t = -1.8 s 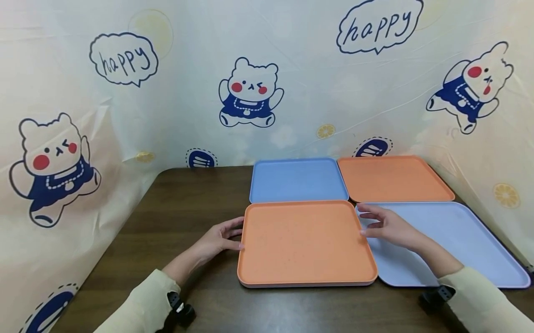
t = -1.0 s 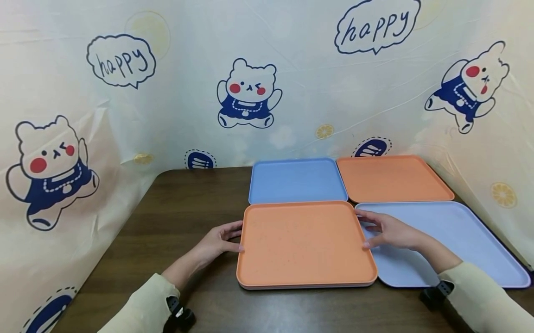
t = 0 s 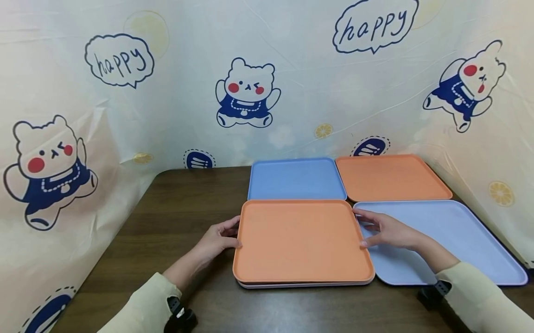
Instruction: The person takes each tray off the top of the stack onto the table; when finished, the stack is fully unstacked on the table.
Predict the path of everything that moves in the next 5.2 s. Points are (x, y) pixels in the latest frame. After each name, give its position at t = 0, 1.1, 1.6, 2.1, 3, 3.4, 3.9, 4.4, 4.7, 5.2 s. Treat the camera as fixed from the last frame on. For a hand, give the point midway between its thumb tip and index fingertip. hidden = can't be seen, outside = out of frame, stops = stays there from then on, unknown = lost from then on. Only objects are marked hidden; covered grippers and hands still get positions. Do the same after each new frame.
orange tray: (300, 239) (287, 234) (285, 229) (282, 227) (259, 202) (232, 190) (200, 187) (189, 193) stops
left hand: (234, 230) (220, 230) (217, 226) (213, 222) (190, 207) (163, 203) (130, 203) (121, 206) (123, 207) (128, 203)

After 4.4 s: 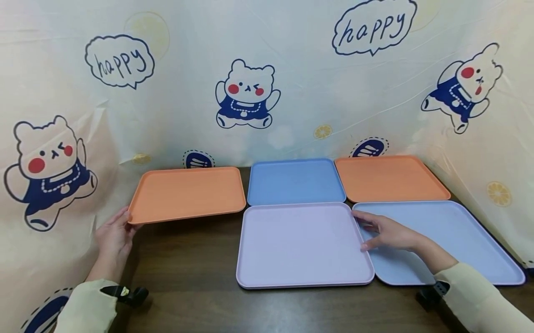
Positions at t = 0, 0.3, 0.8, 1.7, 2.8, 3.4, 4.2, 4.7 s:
orange tray: (189, 193) (190, 194) (193, 192) (198, 189) (205, 186) stops
left hand: (121, 207) (123, 208) (128, 204) (138, 210) (146, 207) (147, 206) (162, 203) (197, 208)

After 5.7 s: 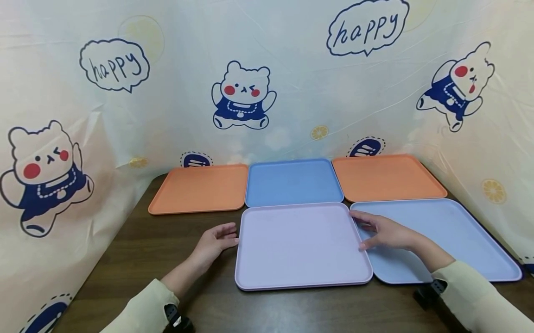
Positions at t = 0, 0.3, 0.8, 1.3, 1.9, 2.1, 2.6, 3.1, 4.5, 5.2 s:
light purple tray: (300, 244) (300, 244) (300, 245) (300, 244) (299, 243) (298, 241) (290, 240) (282, 239) (214, 225) (183, 233)
left hand: (230, 232) (233, 235) (234, 238) (236, 239) (234, 237) (231, 233) (225, 227) (216, 227) (150, 220) (118, 232)

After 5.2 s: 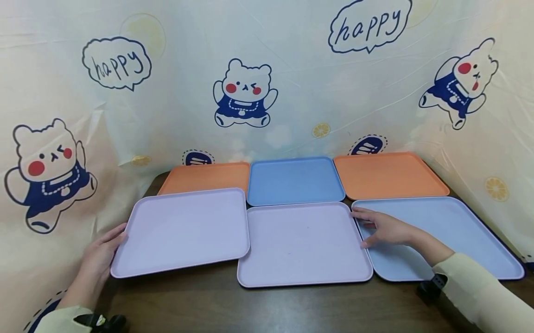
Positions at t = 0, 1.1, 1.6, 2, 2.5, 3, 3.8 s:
light purple tray: (185, 230) (178, 246) stops

